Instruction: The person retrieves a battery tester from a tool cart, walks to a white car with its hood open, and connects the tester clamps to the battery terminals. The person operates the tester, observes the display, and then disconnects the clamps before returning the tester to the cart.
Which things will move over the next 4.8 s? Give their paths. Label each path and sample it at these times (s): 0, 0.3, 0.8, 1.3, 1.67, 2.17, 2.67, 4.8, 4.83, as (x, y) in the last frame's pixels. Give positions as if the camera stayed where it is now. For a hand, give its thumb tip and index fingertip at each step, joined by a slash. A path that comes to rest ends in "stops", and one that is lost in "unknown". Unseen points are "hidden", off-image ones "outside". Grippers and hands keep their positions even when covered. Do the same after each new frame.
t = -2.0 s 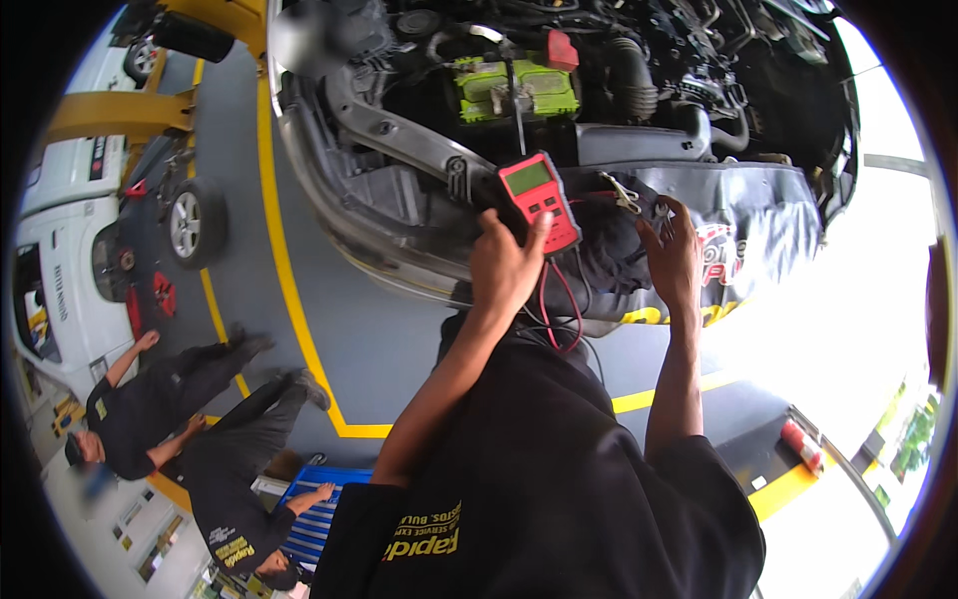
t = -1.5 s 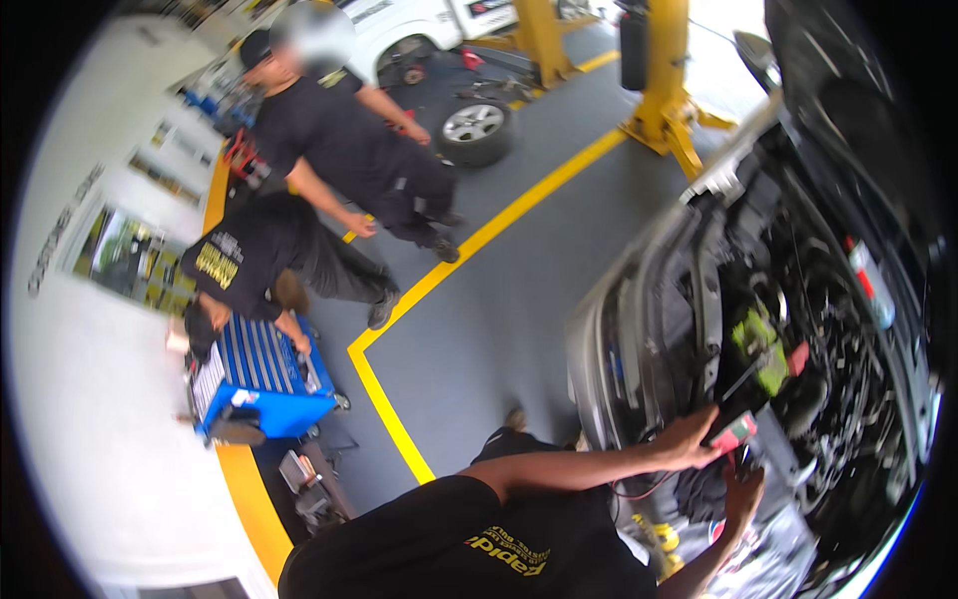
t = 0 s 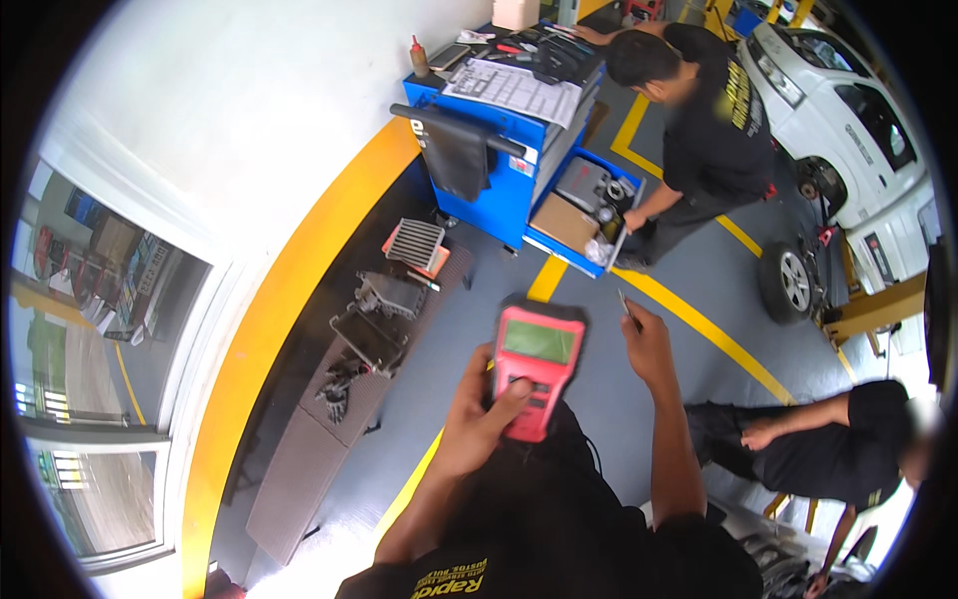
red battery tester: (534, 370) (422, 271) (384, 212) (449, 175) (611, 224) hidden hidden outside outside
pen: (627, 307) (524, 118) (456, 100) hidden hidden hidden hidden hidden hidden
left hand: (523, 380)/(514, 345) (421, 272)/(412, 266) (383, 204)/(388, 215) (435, 173)/(437, 165) (601, 187)/(644, 211) unknown
right hand: (625, 318)/(624, 303) (525, 124)/(520, 117) (454, 100)/(450, 100) (466, 279)/(478, 265) (456, 350)/(498, 321) (573, 552)/(606, 571) outside outside outside

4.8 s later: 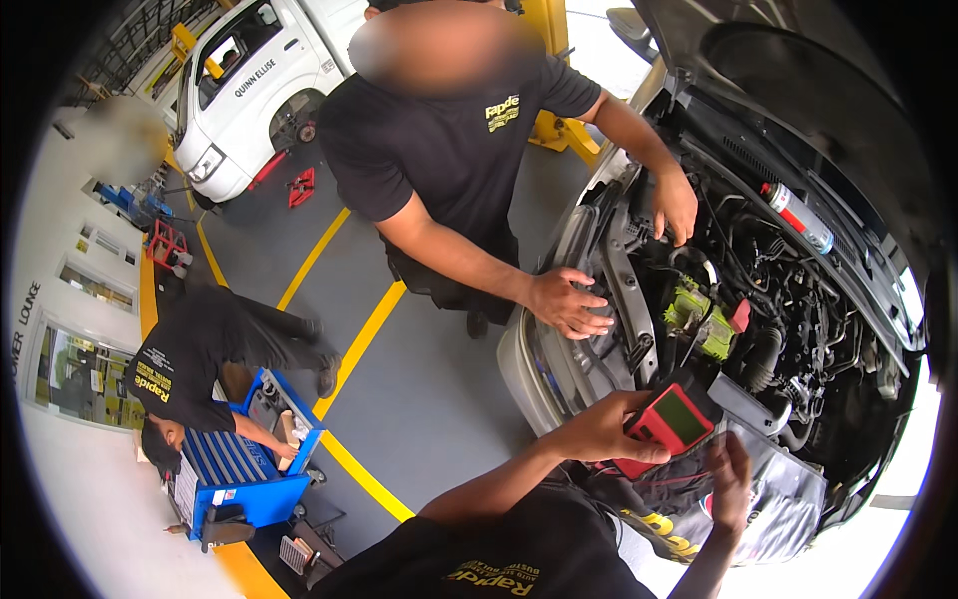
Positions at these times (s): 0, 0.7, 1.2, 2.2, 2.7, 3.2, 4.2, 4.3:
red battery tester: (663, 430) (649, 483) (664, 485) (666, 484) (657, 487) (642, 478) (655, 477) (656, 479)
left hand: (668, 464)/(677, 427) (627, 517)/(651, 480) (647, 515)/(666, 477) (643, 517)/(675, 474) (630, 517)/(661, 478) (617, 507)/(646, 466) (622, 510)/(652, 466) (626, 510)/(653, 467)
right hand: (723, 441)/(709, 441) (733, 329)/(747, 332) (727, 306)/(741, 321) (734, 333)/(735, 321) (746, 340)/(744, 324) (736, 330)/(738, 326) (655, 361)/(637, 389) (656, 361)/(637, 387)

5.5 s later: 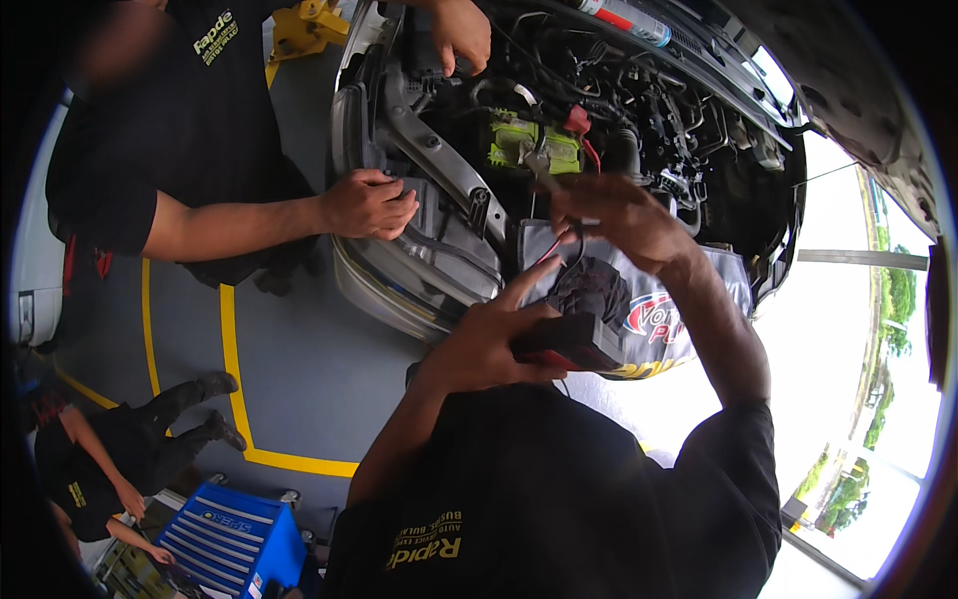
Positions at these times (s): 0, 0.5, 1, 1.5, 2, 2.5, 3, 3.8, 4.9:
red battery tester: (566, 344) (464, 247) (463, 242) (460, 231) (427, 230) (415, 243) (411, 249) (410, 242) (424, 226)
black tester clamp: (545, 177) (529, 94) (501, 97) (520, 108) stops
left hand: (556, 372)/(560, 316) (470, 257)/(465, 239) (468, 254)/(456, 227) (465, 253)/(439, 208) (440, 254)/(397, 211) (431, 265)/(386, 232) (429, 270)/(386, 242) (424, 265)/(394, 230) (447, 250)/(377, 211)
right hand: (560, 192)/(547, 207) (542, 112)/(536, 104) (519, 116)/(514, 106) (618, 184)/(618, 180) (617, 299)/(617, 284) (643, 197)/(661, 222) (642, 198)/(645, 216) (479, 204)/(481, 171) (462, 240)/(461, 177)

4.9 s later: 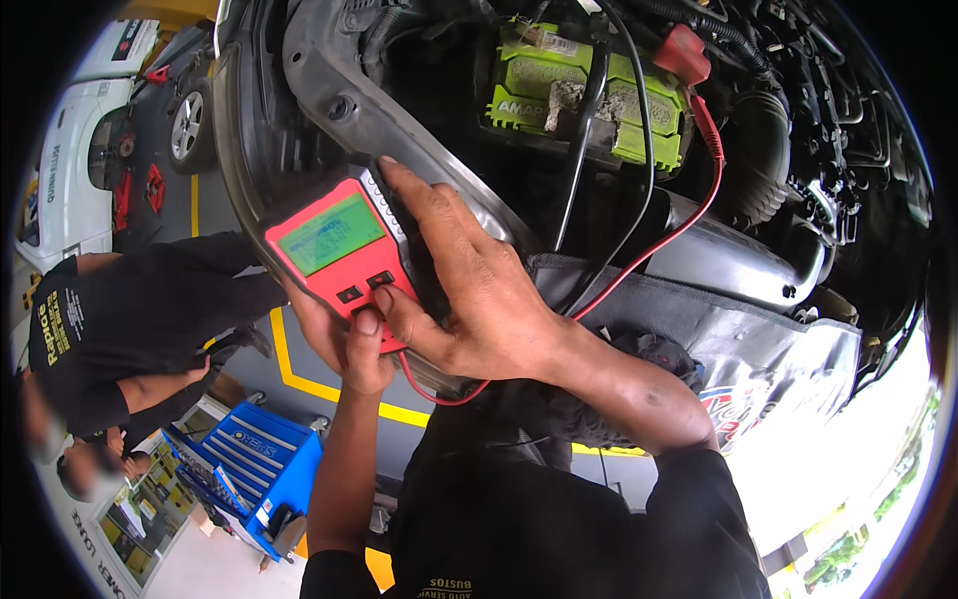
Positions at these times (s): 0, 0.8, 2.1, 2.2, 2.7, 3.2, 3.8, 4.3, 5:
red battery tester: (344, 262) (353, 256) (337, 258) (337, 252) (351, 263) (358, 265) (373, 251) stops
dark rag: (644, 367) (644, 367) (644, 367) (644, 367) (644, 367) (644, 367) (703, 351) (702, 187) (693, 169)
left hand: (367, 317)/(280, 236) (375, 317)/(268, 218) (356, 317)/(266, 222) (359, 316)/(269, 220) (365, 316)/(268, 223) (368, 313)/(272, 217) (376, 304)/(293, 194) (380, 301)/(298, 196) (378, 296)/(298, 194)
right hand: (391, 304)/(402, 172) (392, 297)/(417, 168) (382, 301)/(410, 170) (387, 296)/(415, 170) (709, 187)/(667, 161) (786, 285)/(783, 249) (734, 355)/(737, 331) (681, 159)/(688, 142) (671, 169)/(650, 143)

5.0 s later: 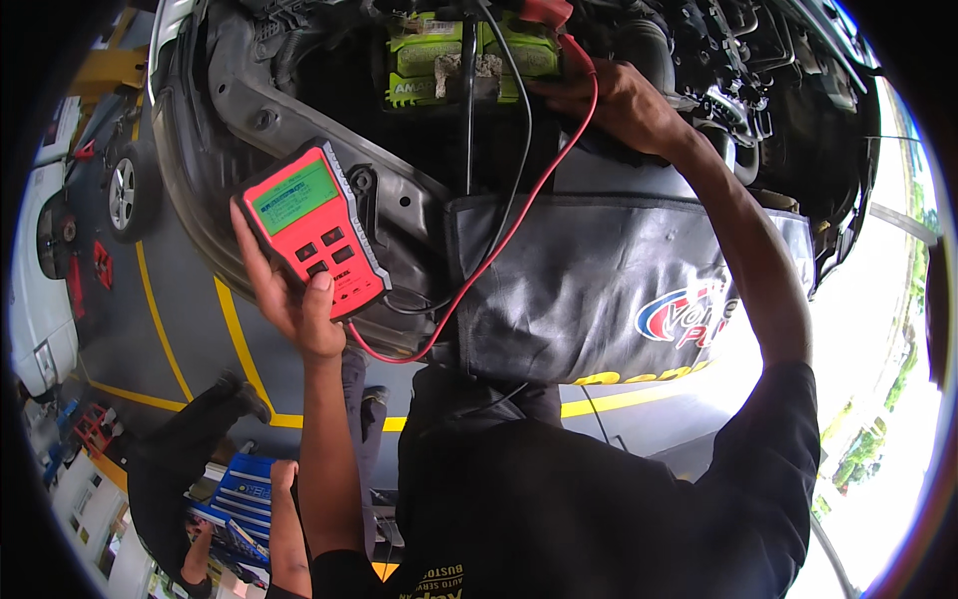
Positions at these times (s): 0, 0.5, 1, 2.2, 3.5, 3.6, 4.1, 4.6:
red battery tester: (311, 234) (309, 241) (309, 234) (305, 242) (292, 286) (292, 284) (300, 264) (305, 225)
dark rag: (584, 102) (655, 123) (549, 139) (681, 289) (638, 245) (636, 246) (621, 253) (586, 285)
left hand: (321, 272)/(239, 204) (319, 280)/(231, 219) (318, 276)/(235, 213) (317, 282)/(227, 222) (302, 314)/(221, 267) (303, 313)/(221, 267) (315, 298)/(226, 250) (317, 264)/(230, 200)
right hand: (561, 106)/(537, 89) (654, 69)/(655, 48) (535, 120)/(532, 121) (731, 233)/(721, 207) (625, 254)/(624, 227) (619, 271)/(611, 244) (593, 288)/(582, 263) (350, 202)/(347, 128)

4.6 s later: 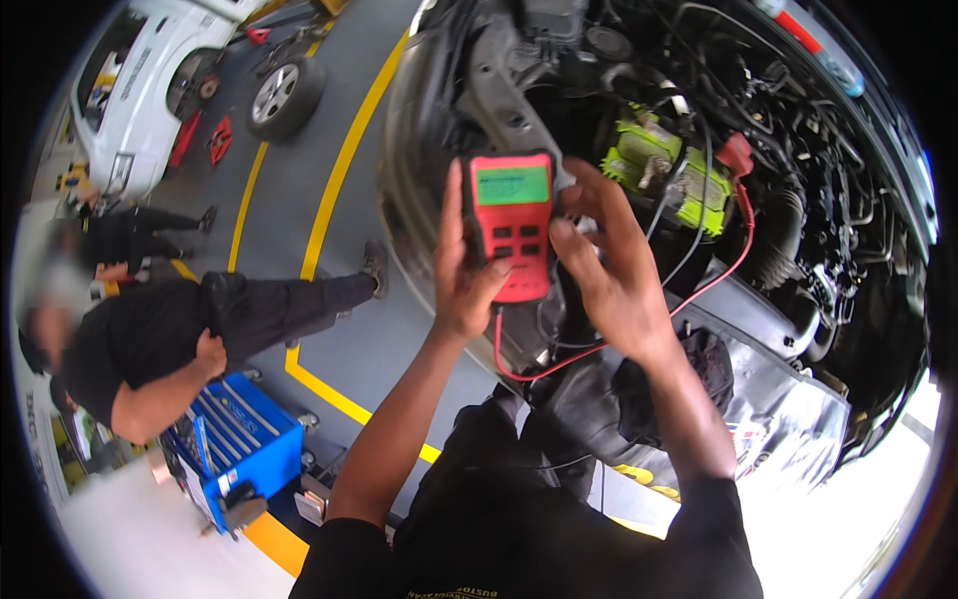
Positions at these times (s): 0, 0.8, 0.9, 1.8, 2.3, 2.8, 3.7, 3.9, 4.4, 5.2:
left hand: (510, 260)/(451, 164) (505, 252)/(425, 170) (507, 250)/(423, 169) (493, 245)/(420, 167) (491, 239)/(430, 167) (501, 245)/(433, 162) (501, 240)/(432, 158) (503, 242)/(426, 158) (503, 249)/(428, 158) (506, 249)/(434, 158)
right hand: (567, 231)/(582, 175) (525, 254)/(534, 160) (525, 250)/(534, 156) (510, 238)/(532, 150) (518, 237)/(531, 157) (515, 237)/(520, 160) (520, 223)/(527, 155) stops

